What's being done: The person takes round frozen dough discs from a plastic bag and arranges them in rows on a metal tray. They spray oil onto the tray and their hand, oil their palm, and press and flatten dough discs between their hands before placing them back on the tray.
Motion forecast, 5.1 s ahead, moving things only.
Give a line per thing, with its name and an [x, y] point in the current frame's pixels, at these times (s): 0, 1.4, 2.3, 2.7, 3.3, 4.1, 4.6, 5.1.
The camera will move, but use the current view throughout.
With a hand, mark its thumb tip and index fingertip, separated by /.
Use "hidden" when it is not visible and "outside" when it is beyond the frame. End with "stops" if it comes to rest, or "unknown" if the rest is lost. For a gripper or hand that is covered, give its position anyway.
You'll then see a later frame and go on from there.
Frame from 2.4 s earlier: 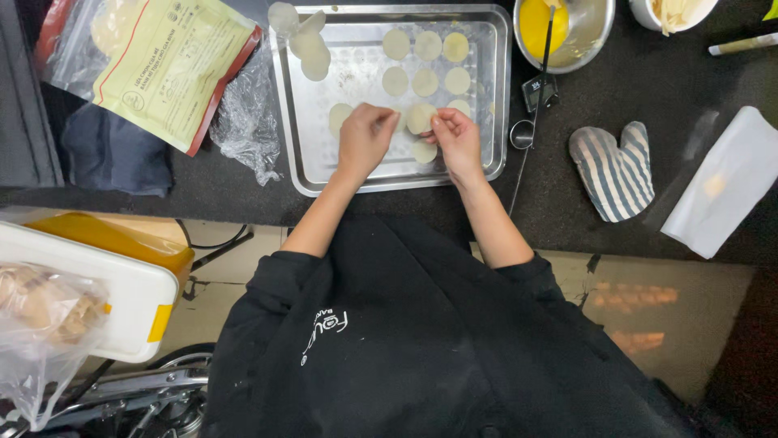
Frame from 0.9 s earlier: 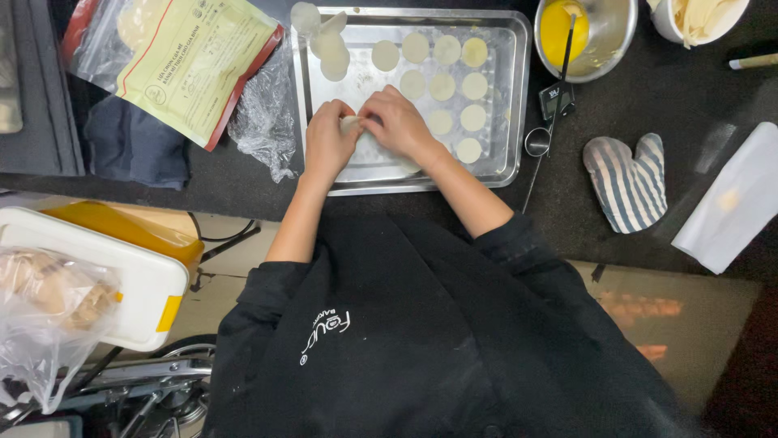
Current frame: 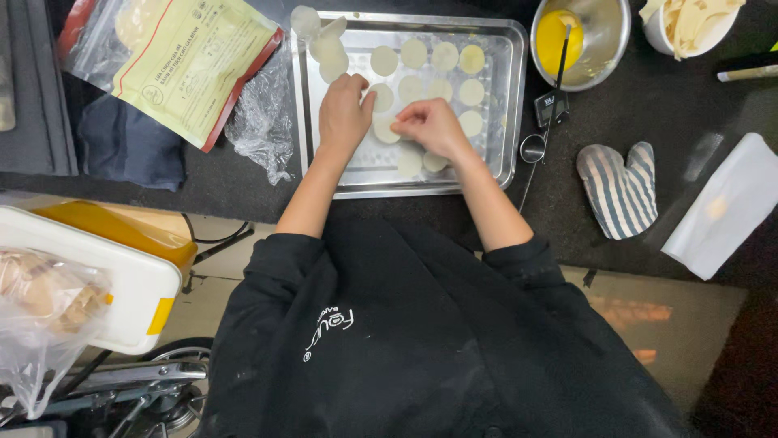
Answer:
round dough disc: [387, 128] [376, 140] stops
round dough disc: [333, 67] [315, 85] [324, 90] stops
round dough disc: hidden hidden [334, 110] [329, 118] [332, 118] [341, 150] stops
round dough disc: hidden hidden hidden [347, 48] [355, 100] [376, 122] [376, 109] [415, 119]
left hand: [374, 89]/[367, 83] [318, 89]/[309, 92] [336, 110]/[331, 107] [334, 119]/[328, 116] [332, 110]/[336, 104] [347, 148]/[337, 131] [251, 209]/[250, 207] [265, 155]/[248, 145]
right hand: [393, 125]/[398, 122] [338, 42]/[341, 40] [343, 53]/[338, 37] [347, 39]/[349, 39] [361, 98]/[360, 97] [381, 118]/[378, 116] [371, 94]/[365, 94] [419, 110]/[418, 108]

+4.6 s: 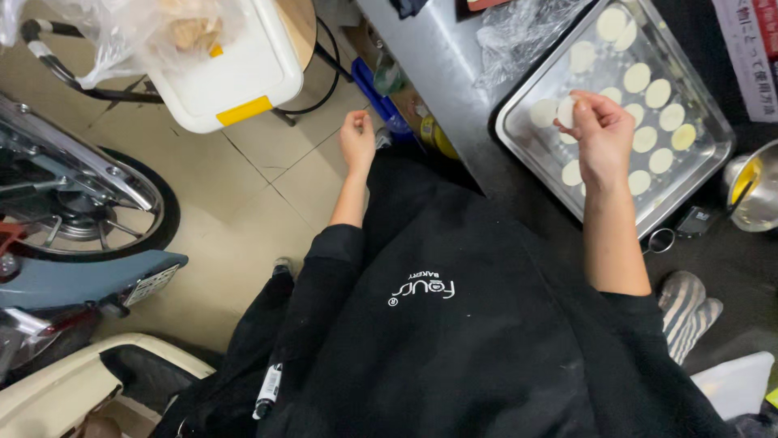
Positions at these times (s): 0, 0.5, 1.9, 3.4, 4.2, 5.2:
green spray bottle with white trigger: hidden hidden [426, 114] [462, 63] [441, 71] [441, 72]
round dough disc: [545, 113] [545, 113] [545, 113] [545, 113] [545, 113] [527, 119]
round dough disc: [568, 112] [576, 148] [537, 177] [511, 127] [508, 123] hidden
left hand: [368, 100]/[366, 98] [416, 70]/[412, 49] [488, 133]/[482, 128] [463, 52]/[463, 31] [447, 86]/[429, 42] [424, 168]/[430, 155]
right hand: [579, 97]/[570, 93] [589, 143]/[587, 142] [548, 177]/[543, 172] [510, 125]/[514, 122] stops

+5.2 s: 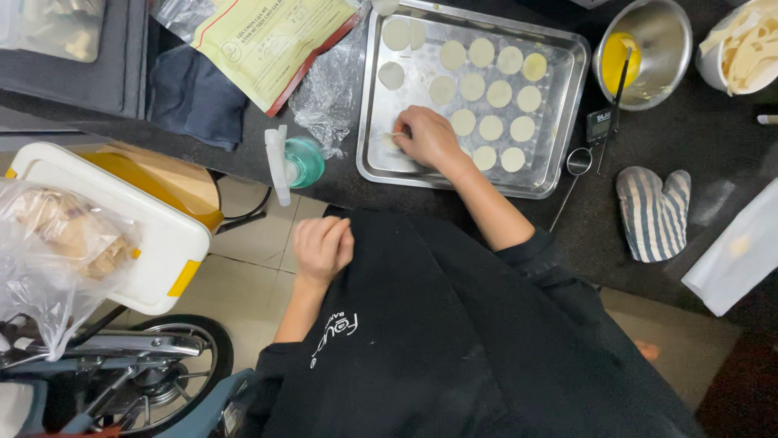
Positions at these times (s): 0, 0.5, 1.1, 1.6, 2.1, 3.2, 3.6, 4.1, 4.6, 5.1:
green spray bottle with white trigger: [295, 162] [295, 162] [295, 162] [295, 162] [295, 162] [305, 173] [322, 214] [323, 201] [279, 162] [281, 154]
round dough disc: [393, 140] [415, 144] [416, 146] [412, 142] [390, 129] [390, 127] [392, 130] [388, 129] [390, 130] [386, 136]
left hand: [346, 224]/[339, 217] [411, 151]/[410, 141] [411, 143]/[413, 141] [404, 142]/[407, 141] [368, 185]/[364, 176] [322, 159]/[320, 136] [370, 173]/[360, 171] [346, 162]/[339, 159] [275, 134]/[266, 119] [300, 200]/[294, 199]
right hand: [397, 139]/[402, 135] [417, 150]/[416, 136] [424, 140]/[422, 140] [417, 156]/[415, 132] [395, 131]/[399, 116] [395, 141]/[399, 140] [410, 127]/[412, 125] [395, 143]/[397, 138] [394, 137]/[401, 120] [391, 137]/[397, 132]

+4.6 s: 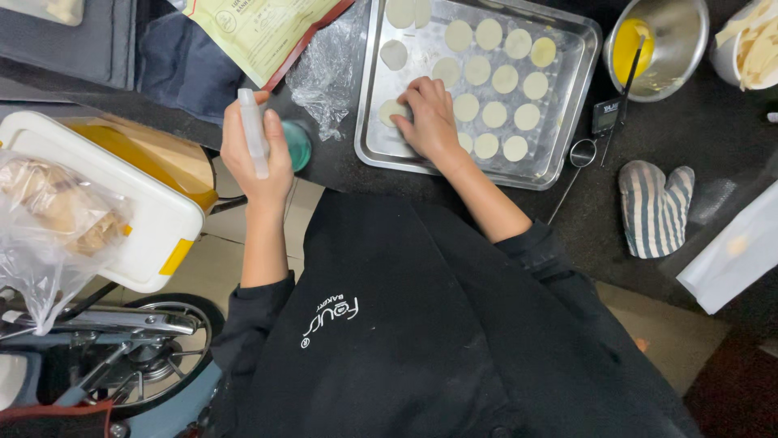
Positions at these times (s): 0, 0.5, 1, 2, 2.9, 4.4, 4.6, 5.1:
round dough disc: [391, 113] [387, 120] [414, 117] [420, 133] [419, 109] [420, 125] [425, 118] [420, 113]
left hand: [271, 111]/[261, 95] [296, 182]/[290, 181] [403, 121]/[404, 115] [411, 122]/[414, 118] [406, 113]/[414, 92] [334, 59]/[431, 28] [338, 63]/[427, 36] [337, 60]/[419, 27]
right hand: [395, 121]/[402, 103] [392, 121]/[398, 115] [410, 131]/[412, 104] [429, 121]/[426, 115] [430, 113]/[433, 102] [418, 171]/[431, 100] [406, 151]/[436, 85] [430, 131]/[430, 119]

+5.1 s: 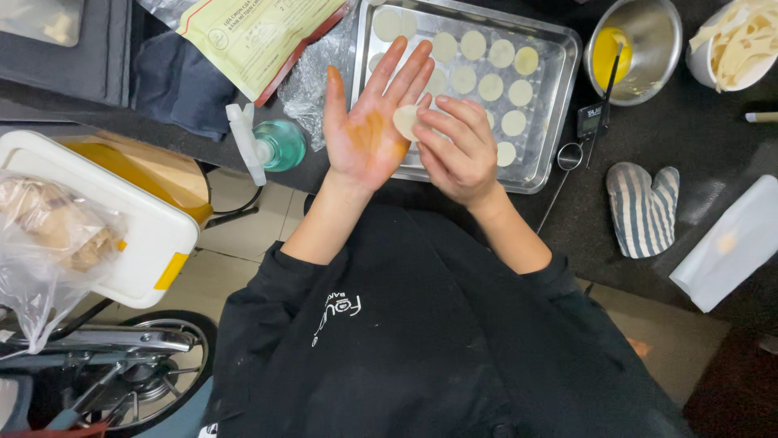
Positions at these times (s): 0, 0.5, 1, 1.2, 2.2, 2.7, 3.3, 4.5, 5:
round dough disc: [408, 122] [375, 157] [376, 154] [377, 148] [419, 128] [412, 129] [404, 158] [422, 150] [411, 156]
left hand: [326, 73]/[405, 41] [337, 62]/[414, 29] [335, 65]/[403, 33] [339, 66]/[396, 35] [414, 127]/[414, 126] [405, 128]/[408, 123] [405, 154]/[402, 149] [421, 142]/[422, 140] [398, 158]/[406, 157]
right hand: [419, 139]/[418, 128] [368, 218]/[371, 158] [373, 186]/[389, 152] [381, 163]/[386, 155] [433, 116]/[426, 117] [418, 135]/[417, 125] [445, 122]/[443, 112] [431, 141]/[430, 140] [427, 169]/[422, 161]

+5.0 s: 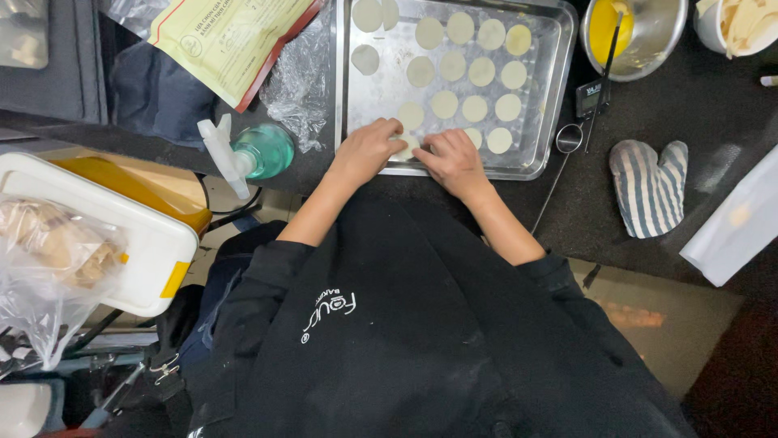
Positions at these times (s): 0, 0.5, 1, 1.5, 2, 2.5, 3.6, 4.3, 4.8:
round dough disc: [365, 58] [365, 58] [365, 58] [365, 58] [365, 58] [367, 59] [372, 74] stops
round dough disc: [367, 15] [367, 15] [367, 15] [367, 15] [367, 15] [367, 15] [388, 29] [364, 95] [372, 105]
round dough disc: [390, 13] [390, 13] [390, 13] [390, 13] [390, 13] [390, 13] [420, 39] [375, 98] [377, 110]
left hand: [393, 150]/[400, 148] [391, 167]/[403, 141] [394, 180]/[403, 144] [388, 180]/[396, 148] [391, 181]/[399, 140] [373, 71]/[373, 63] [387, 33]/[392, 18] [358, 100]/[360, 91] [361, 113]/[370, 93]
right hand: [423, 159]/[417, 151] [420, 172]/[414, 145] [417, 183]/[414, 156] [411, 183]/[406, 148] [414, 183]/[411, 154] [418, 102]/[418, 88] [420, 46]/[421, 31] [394, 89]/[393, 73] [379, 126]/[384, 111]

